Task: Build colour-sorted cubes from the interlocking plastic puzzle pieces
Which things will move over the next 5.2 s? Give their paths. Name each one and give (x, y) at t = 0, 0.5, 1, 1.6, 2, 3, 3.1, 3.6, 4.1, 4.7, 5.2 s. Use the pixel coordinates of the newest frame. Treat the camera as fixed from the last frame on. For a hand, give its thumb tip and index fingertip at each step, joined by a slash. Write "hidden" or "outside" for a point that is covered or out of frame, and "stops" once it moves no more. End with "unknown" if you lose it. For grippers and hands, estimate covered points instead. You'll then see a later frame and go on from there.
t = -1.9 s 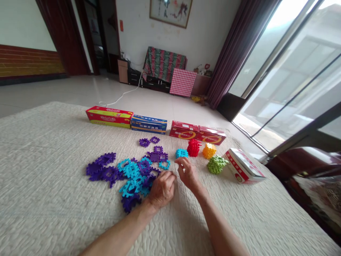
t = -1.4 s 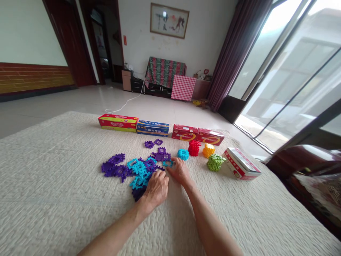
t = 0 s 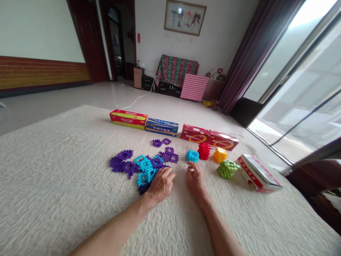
light blue square puzzle piece: hidden hidden hidden hidden (140, 155) (184, 185) stops
light blue square puzzle piece: hidden hidden hidden hidden (140, 152) (184, 178) (184, 177) (187, 172) (192, 176) (184, 183) (182, 182)
left hand: (171, 179)/(176, 179) (146, 166)/(150, 157) (145, 158)/(151, 154) (139, 153)/(146, 148) (136, 153)/(144, 148) (173, 188)/(186, 174) (172, 186)/(184, 172) (173, 181)/(182, 169) stops
right hand: (190, 169)/(186, 164) (187, 171)/(183, 169) (187, 170)/(183, 169) (187, 171)/(183, 169) (188, 170)/(183, 169) (193, 186)/(191, 175) (192, 188)/(188, 174) (193, 176)/(190, 170) (191, 179)/(193, 170) (184, 189)/(182, 178) (187, 193)/(182, 178)

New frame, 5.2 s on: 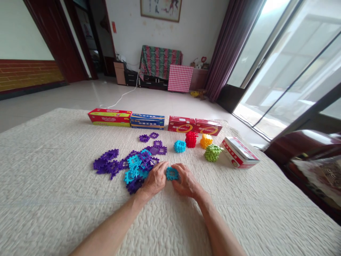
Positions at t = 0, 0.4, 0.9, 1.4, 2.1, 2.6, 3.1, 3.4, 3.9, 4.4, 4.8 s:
light blue square puzzle piece: (172, 175) (180, 155) (181, 143) hidden hidden hidden hidden hidden hidden hidden hidden
light blue square puzzle piece: (172, 172) (181, 154) (181, 142) stops
light blue square puzzle piece: hidden hidden hidden (133, 161) (136, 156) (156, 159) (181, 163) (180, 163) (181, 159) (185, 159) (182, 166)
light blue puzzle piece: hidden hidden hidden hidden hidden (150, 162) (176, 165) (174, 164) (174, 162) (171, 160) (171, 160)
left hand: (162, 172)/(170, 162) (160, 174)/(169, 162) (161, 174)/(169, 163) (161, 169)/(170, 162) (135, 160)/(136, 156) (153, 163)/(156, 159) (176, 166)/(179, 162) (177, 164)/(178, 161) (178, 162)/(177, 158) (170, 160)/(172, 155) (170, 161)/(172, 156)
right hand: (176, 181)/(170, 168) (182, 160)/(179, 149) (183, 146)/(182, 137) (173, 163)/(169, 161) (174, 163)/(170, 163) (179, 161)/(175, 159) (185, 169)/(181, 160) (182, 167)/(178, 161) (182, 162)/(181, 158) (189, 161)/(185, 157) (183, 171)/(183, 161)

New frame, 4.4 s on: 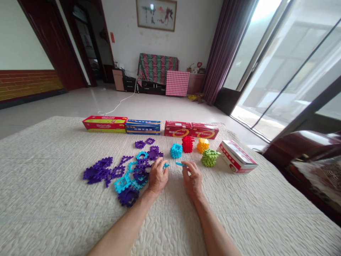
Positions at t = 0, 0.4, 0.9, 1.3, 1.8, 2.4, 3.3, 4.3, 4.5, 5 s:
light blue square puzzle piece: (181, 165) (178, 172) (179, 169) (180, 164) (179, 157) (178, 159) (179, 158) (179, 158) hidden hidden
light blue puzzle piece: (166, 166) (167, 167) (167, 167) (167, 167) (167, 166) (164, 168) (157, 173) stops
light blue round-holed puzzle piece: (142, 156) (142, 156) (142, 156) (142, 156) (142, 156) (142, 156) (143, 150) (165, 163) (182, 159) (178, 160)
left hand: (166, 167)/(167, 161) (166, 168)/(168, 162) (167, 168)/(169, 163) (166, 168)/(169, 163) (166, 169)/(169, 163) (162, 170)/(167, 165) (136, 151)/(139, 146) (165, 167)/(165, 164) (160, 165)/(160, 161) (157, 163)/(157, 159)
right hand: (185, 168)/(181, 164) (179, 178)/(179, 167) (179, 169)/(182, 160) (176, 165)/(181, 156) (176, 159)/(183, 149) (176, 164)/(178, 155) (161, 172)/(158, 168) (166, 170)/(169, 156) (180, 164)/(182, 153) (182, 167)/(178, 154)

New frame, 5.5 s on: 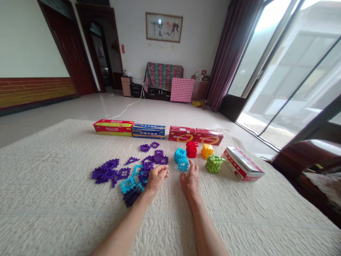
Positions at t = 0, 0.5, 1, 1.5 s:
left hand: (167, 171)/(168, 167) (164, 170)/(168, 166) (130, 184)/(137, 178) (133, 186)/(140, 179)
right hand: (186, 174)/(188, 159) (184, 170)/(185, 160) (148, 195)/(143, 192) (149, 192)/(144, 188)

